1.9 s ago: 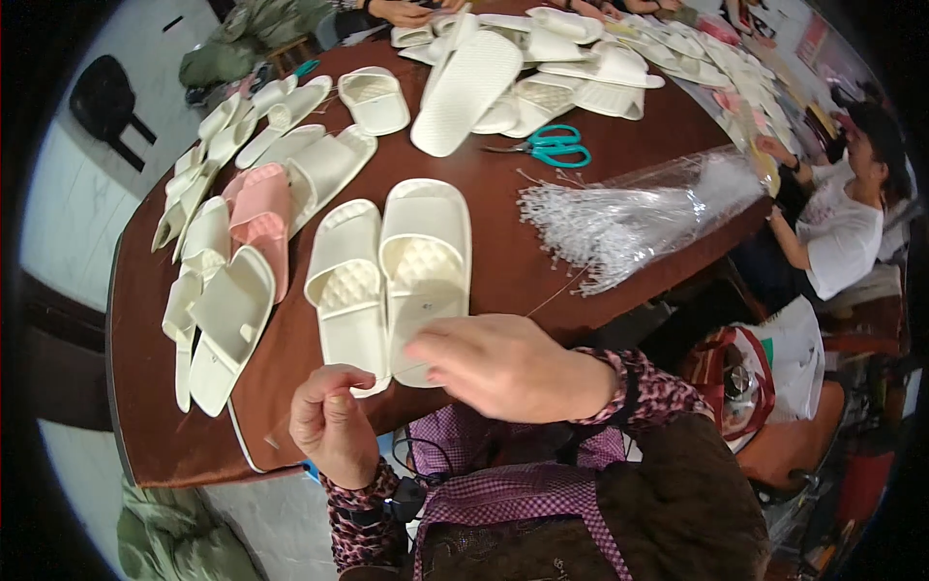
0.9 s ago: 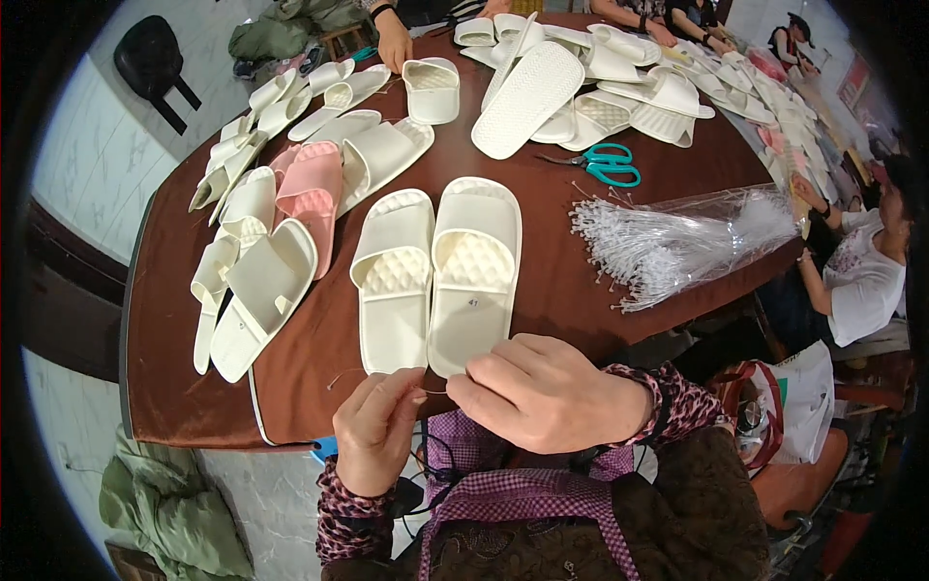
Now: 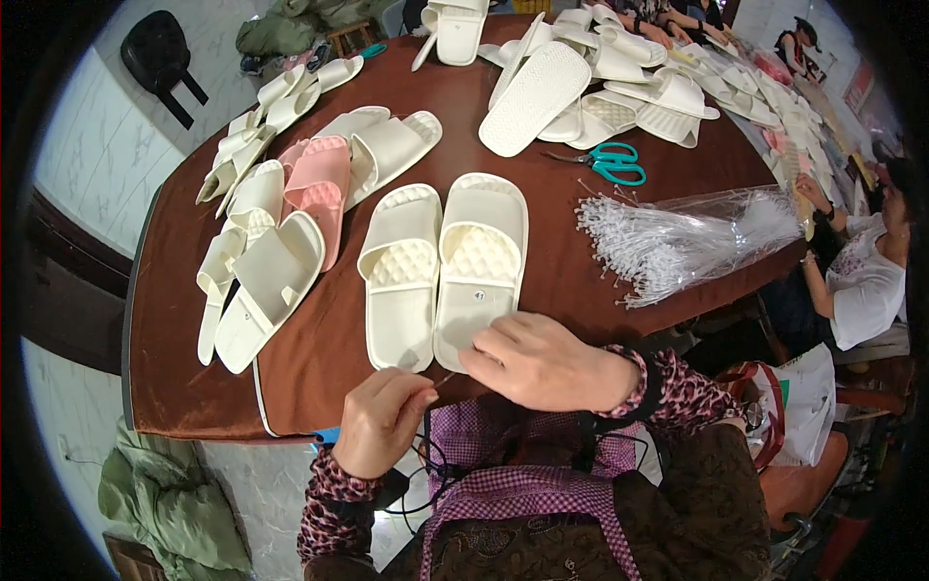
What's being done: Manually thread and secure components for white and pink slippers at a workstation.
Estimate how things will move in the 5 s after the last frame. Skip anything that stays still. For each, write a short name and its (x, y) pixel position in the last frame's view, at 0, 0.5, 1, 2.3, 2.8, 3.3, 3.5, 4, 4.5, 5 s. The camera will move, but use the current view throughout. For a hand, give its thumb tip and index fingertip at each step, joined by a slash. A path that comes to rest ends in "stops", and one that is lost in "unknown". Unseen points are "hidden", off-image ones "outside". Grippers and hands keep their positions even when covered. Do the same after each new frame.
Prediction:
white slipper with bumpy insole: (401, 276) (401, 276) (401, 276) (388, 242) (413, 281) stops
thin plastic loop fastener: (449, 378) (466, 250) (478, 229) (419, 178) (431, 162) (425, 167) (420, 174) (410, 188) (413, 185) (419, 184)
left hand: (432, 394)/(425, 384) (428, 291)/(421, 287) (433, 276)/(429, 270) (436, 292)/(431, 258) (428, 187)/(435, 185) (408, 187)/(417, 190) (404, 188)/(412, 189) (395, 186)/(397, 185) (404, 186)/(403, 188) (412, 189)/(413, 188)
right hand: (490, 375)/(484, 361) (504, 206)/(508, 199) (512, 187)/(535, 200) (416, 157)/(415, 163) (434, 164)/(431, 169) (440, 169)/(439, 168) (437, 179)/(436, 180) (428, 194)/(431, 194) (431, 194)/(435, 191) (437, 193)/(433, 186)

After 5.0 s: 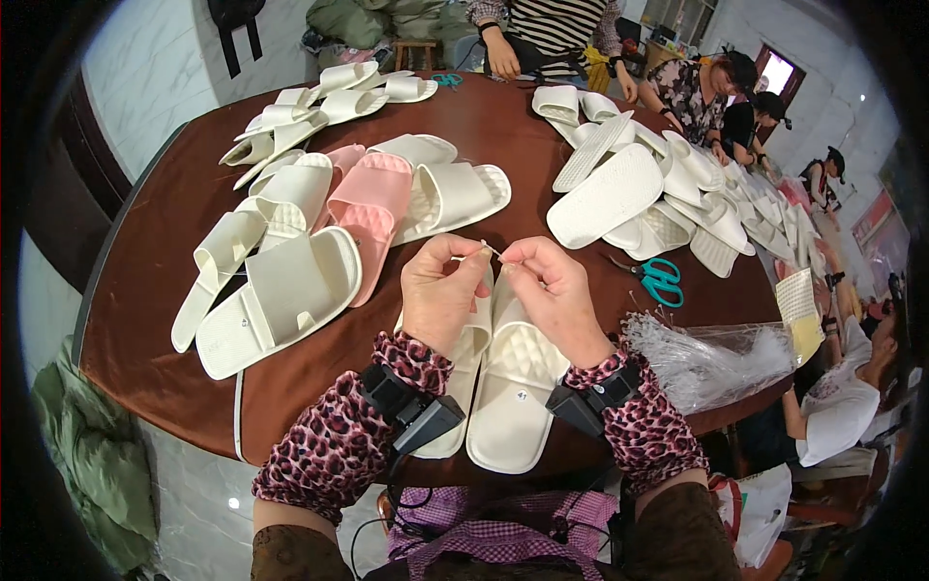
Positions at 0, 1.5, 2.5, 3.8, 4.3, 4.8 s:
white slipper with bumpy insole: (464, 356) (464, 356) (464, 356) (448, 337) (708, 166) hidden
white slipper with size 41 sticker: (520, 366) (520, 366) (520, 366) (540, 354) (747, 206) hidden
white slipper with size 43 sticker: (282, 299) (282, 299) (282, 299) (282, 299) (282, 299) (302, 292)
thin plastic loop fastener: (492, 251) (500, 258) (502, 263) (522, 207) hidden hidden
left hand: (484, 255)/(483, 253) (489, 259)/(491, 255) (491, 262)/(494, 263) (407, 225)/(414, 219) (387, 242)/(385, 221) (259, 283)/(262, 269)
right hand: (509, 268)/(507, 259) (512, 266)/(515, 267) (512, 272)/(518, 273) (541, 204)/(541, 201) (802, 142)/(802, 136) (610, 216)/(605, 204)

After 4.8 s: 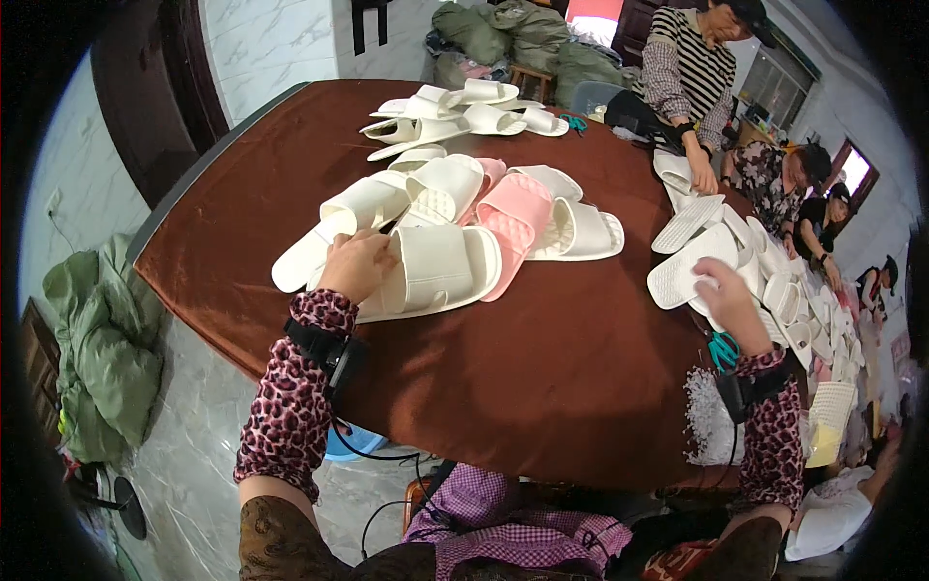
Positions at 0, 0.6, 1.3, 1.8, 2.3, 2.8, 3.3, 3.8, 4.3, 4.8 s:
white slipper with size 43 sticker: (421, 273) (503, 356) (643, 386) (647, 397) stops
large white slipper: (337, 225) (393, 327) (556, 366) (537, 375) stops
teal-handled scissors: (720, 347) (720, 347) (720, 347) (720, 347) (714, 336) (710, 338) (731, 346) (679, 459) (651, 456) (658, 451)
clear plastic tie: hidden (470, 333) (627, 386) (609, 400) (607, 410) (606, 413) (597, 409) (594, 403) (590, 402) (576, 455)
left hand: (380, 250)/(385, 240) (467, 335)/(464, 349) (614, 404)/(617, 393) (577, 414)/(583, 401) (563, 442)/(588, 410) (563, 452)/(588, 423) (567, 424)/(571, 416) (565, 418)/(567, 412) (562, 415)/(565, 411) (547, 455)/(553, 451)
right hand: (703, 284)/(701, 272) (653, 351)/(650, 334) (671, 366)/(674, 324) (672, 384)/(678, 340) (711, 347)/(715, 326) (721, 346)/(721, 321) (737, 352)/(737, 321) (685, 465)/(645, 446) (650, 452)/(613, 463) (648, 455)/(625, 453)

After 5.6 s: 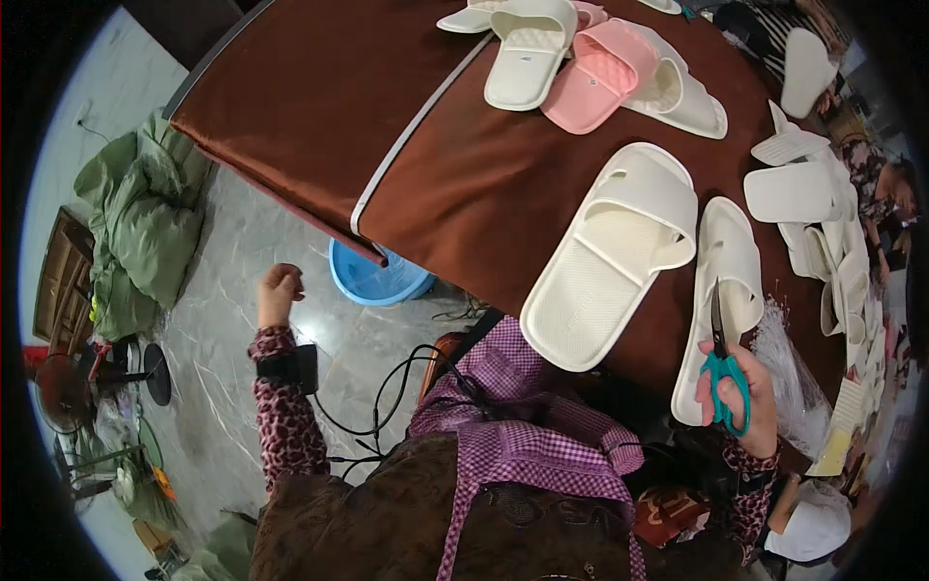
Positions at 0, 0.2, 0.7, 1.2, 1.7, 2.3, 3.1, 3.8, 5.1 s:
teal-handled scissors: (721, 370) (727, 376) (801, 326) (792, 279) (794, 277) (800, 300) stops
thin plastic loop fastener: hidden hidden hidden hidden hidden (751, 288) (648, 294) (667, 288) (627, 434)
left hand: (291, 273)/(297, 271) (325, 261)/(329, 262) (299, 229)/(294, 221) (329, 216)/(322, 184) (515, 263)/(525, 231) (542, 283)/(556, 268) (635, 334)/(642, 314) (537, 174)/(548, 188) (580, 441)/(592, 428)
right hand: (719, 382)/(706, 348) (725, 386)/(718, 345) (794, 330)/(810, 303) (796, 287)/(795, 263) (785, 291)/(790, 287) (762, 291)/(767, 293) (668, 359)/(684, 342) (716, 356)/(726, 343) (673, 449)/(678, 433)

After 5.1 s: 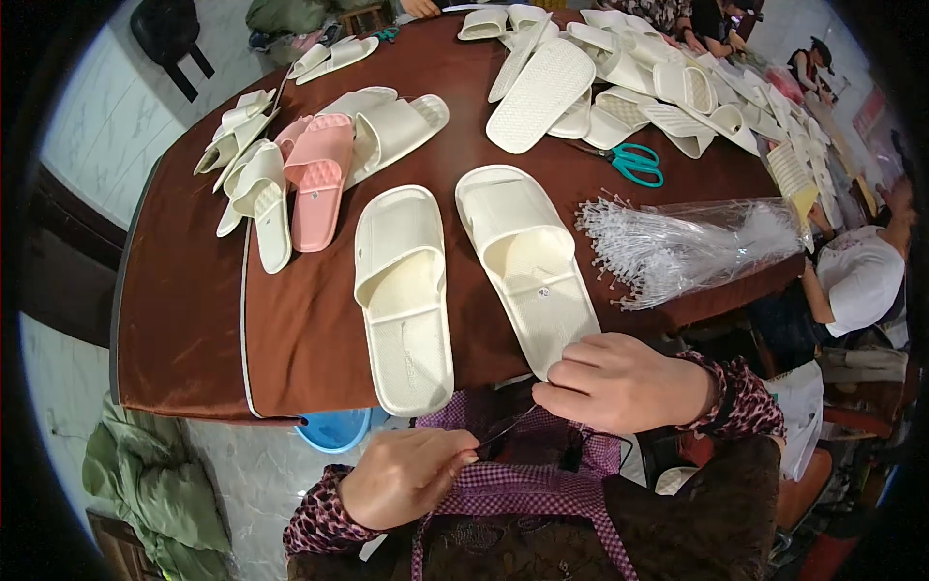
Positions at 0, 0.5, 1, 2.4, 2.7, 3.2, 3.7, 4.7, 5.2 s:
large white slipper: (402, 293) (402, 293) (402, 293) (394, 270) (396, 266) (407, 293) stops
thin plastic loop fastener: (507, 430) (491, 371) (486, 271) (389, 193) (384, 183) (408, 169) (424, 176) (410, 179) (414, 177)
left hand: (470, 462)/(470, 446) (457, 395)/(453, 384) (454, 291)/(448, 289) (455, 296)/(452, 290) (454, 296)/(450, 287) (389, 189)/(386, 165) (419, 181)/(427, 186) (398, 181)/(409, 186) (406, 189)/(410, 187)
right hand: (574, 407)/(559, 393) (546, 348)/(545, 339) (537, 221)/(529, 206) (401, 204)/(405, 208) (397, 193)/(401, 199) (422, 134)/(419, 144) (429, 157)/(425, 159) (417, 181)/(414, 178) (422, 177)/(419, 179)

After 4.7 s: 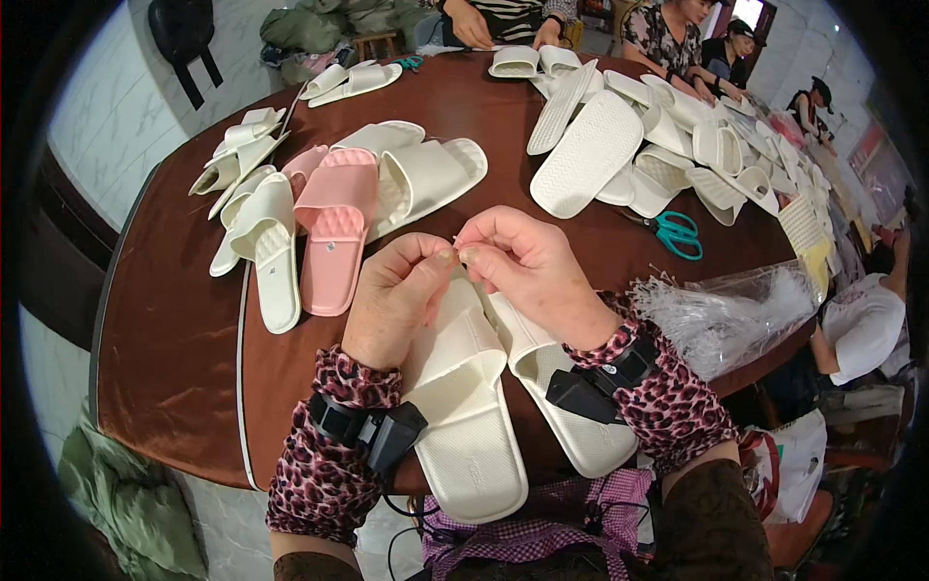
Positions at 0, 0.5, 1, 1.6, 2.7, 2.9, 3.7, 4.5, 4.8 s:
white slipper with size 43 sticker: (552, 370) (552, 370) (552, 370) (552, 370) (552, 370) (552, 370) (552, 370) (690, 298) (736, 170)
large white slipper: (460, 399) (460, 399) (460, 399) (460, 399) (460, 399) (460, 399) (460, 399) (554, 318) (708, 94)
thin plastic loop fastener: (457, 250) (459, 247) (448, 255) (452, 242) (449, 251) (456, 257) (460, 272) hidden hidden
left hand: (444, 253)/(453, 257) (449, 259)/(451, 256) (443, 254)/(454, 259) (424, 246)/(432, 245) (431, 252)/(438, 247) (437, 257)/(443, 248) (450, 277)/(457, 269) (385, 230)/(389, 224) (349, 241)/(341, 228)
right hand: (467, 255)/(462, 249) (470, 249)/(465, 249) (463, 255)/(461, 253) (467, 251)/(464, 251) (462, 257)/(463, 265) (464, 262)/(467, 269) (470, 274)/(470, 280) (710, 114)/(700, 114) (815, 83)/(810, 82)

